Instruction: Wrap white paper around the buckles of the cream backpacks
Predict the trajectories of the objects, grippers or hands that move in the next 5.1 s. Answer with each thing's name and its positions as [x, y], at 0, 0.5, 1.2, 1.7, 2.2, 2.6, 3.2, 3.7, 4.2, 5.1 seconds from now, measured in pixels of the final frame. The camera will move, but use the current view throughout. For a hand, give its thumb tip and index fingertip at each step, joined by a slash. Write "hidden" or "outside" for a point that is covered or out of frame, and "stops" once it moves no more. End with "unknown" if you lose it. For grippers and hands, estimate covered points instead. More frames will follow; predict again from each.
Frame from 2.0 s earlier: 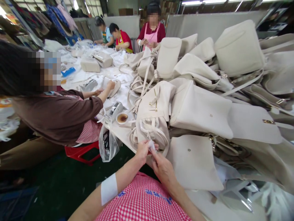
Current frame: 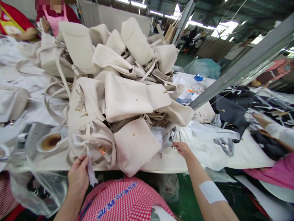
cream backpack: [88, 118] [88, 118] [88, 118] [88, 118] [88, 118] [88, 128] outside outside hidden hidden
white wrapping paper: [91, 169] [85, 161] [74, 171] [74, 184] [76, 192] [83, 167] hidden hidden hidden hidden
left hand: [90, 157]/[87, 156] [85, 161]/[83, 161] [79, 167]/[80, 165] [79, 166]/[74, 174] [86, 167]/[82, 169] [76, 170]/[74, 170] unknown
right hand: [173, 140]/[174, 145] [139, 161]/[143, 165] [84, 165]/[85, 169] [78, 165]/[82, 157] [74, 167]/[72, 163] [87, 150]/[83, 147] outside outside [134, 78]/[129, 79] [150, 92]/[150, 97]

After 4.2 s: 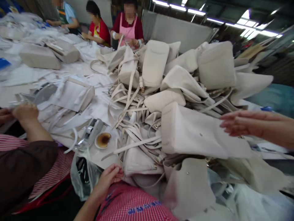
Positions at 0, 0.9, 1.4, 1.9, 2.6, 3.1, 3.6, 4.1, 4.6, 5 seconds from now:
cream backpack: [195, 132] [194, 132] [186, 142] [174, 160] [172, 207] [150, 161] [144, 160] [150, 160] [151, 155] [157, 156]
short cream strap with buckle: hidden hidden hidden hidden hidden hidden hidden hidden [244, 169] [187, 186]
right hand: [231, 117]/[221, 116] [237, 136]/[231, 138] unknown

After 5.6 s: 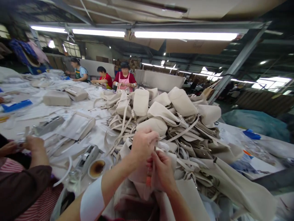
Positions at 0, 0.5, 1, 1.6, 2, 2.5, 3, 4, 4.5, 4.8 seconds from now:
short cream strap with buckle: [154, 163] [158, 161] [158, 161] [159, 158] [157, 162] [156, 162] [155, 166] [152, 166] [148, 169] [148, 165]
left hand: [155, 140]/[158, 144] [158, 157]/[156, 158] [160, 166]/[152, 162] [155, 162]/[155, 163] [160, 169]/[156, 164] [153, 167]/[154, 163] [153, 158]/[155, 163] [153, 154]/[152, 157] [149, 161]/[148, 167] [149, 170]/[147, 176]
right hand: [152, 151]/[150, 154] [157, 163]/[153, 158] [159, 163]/[156, 155] [161, 163]/[161, 160] [160, 169]/[159, 164] [155, 171]/[160, 171] [153, 170]/[155, 172] [150, 176]/[151, 175] [147, 194]/[147, 194] [147, 190]/[149, 191]

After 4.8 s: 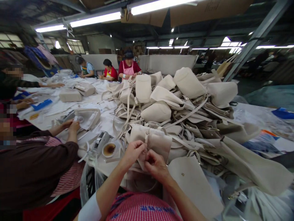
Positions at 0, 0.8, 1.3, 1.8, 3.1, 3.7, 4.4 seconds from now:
white wrapping paper: hidden hidden hidden [214, 179] [145, 149] [144, 149] [143, 146]
short cream strap with buckle: [147, 143] [149, 144] [147, 138] [145, 140] [138, 139] [139, 141] [136, 137]
left hand: [147, 146]/[146, 151] [153, 151]/[149, 146] [150, 143]/[147, 142] [146, 144]/[145, 142] [136, 145]/[134, 146] [134, 145]/[135, 142] [133, 144]/[131, 144]
right hand: [146, 163]/[148, 163] [148, 140]/[151, 146] [206, 159]/[199, 158] [217, 167]/[213, 167] [139, 133]/[138, 129] [140, 132]/[143, 124] [139, 125]/[141, 121]

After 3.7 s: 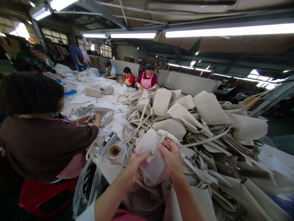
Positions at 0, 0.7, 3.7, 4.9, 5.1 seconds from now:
white wrapping paper: [153, 161] [153, 158] [156, 152] [151, 150] [150, 149]
short cream strap with buckle: [154, 151] [153, 147] hidden [155, 142] [155, 141]
left hand: [149, 154]/[148, 151] [150, 153]/[145, 152] [163, 141]/[161, 142] [153, 147]/[153, 147] [152, 147]/[153, 147]
right hand: [158, 143]/[161, 136] [160, 136]/[160, 133] [154, 163]/[154, 150] [155, 146]/[153, 147] [155, 146]/[152, 145]

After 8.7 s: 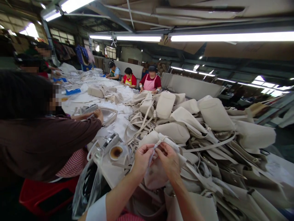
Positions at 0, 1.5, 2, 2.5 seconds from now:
white wrapping paper: [152, 155] [153, 155] [151, 165] [154, 158]
left hand: [156, 149]/[155, 146] [154, 154]/[148, 148] [157, 156]/[153, 154] [153, 155]/[156, 156]
right hand: [156, 148]/[157, 144] [156, 153]/[155, 146] [156, 153]/[158, 148] [158, 156]/[157, 156]

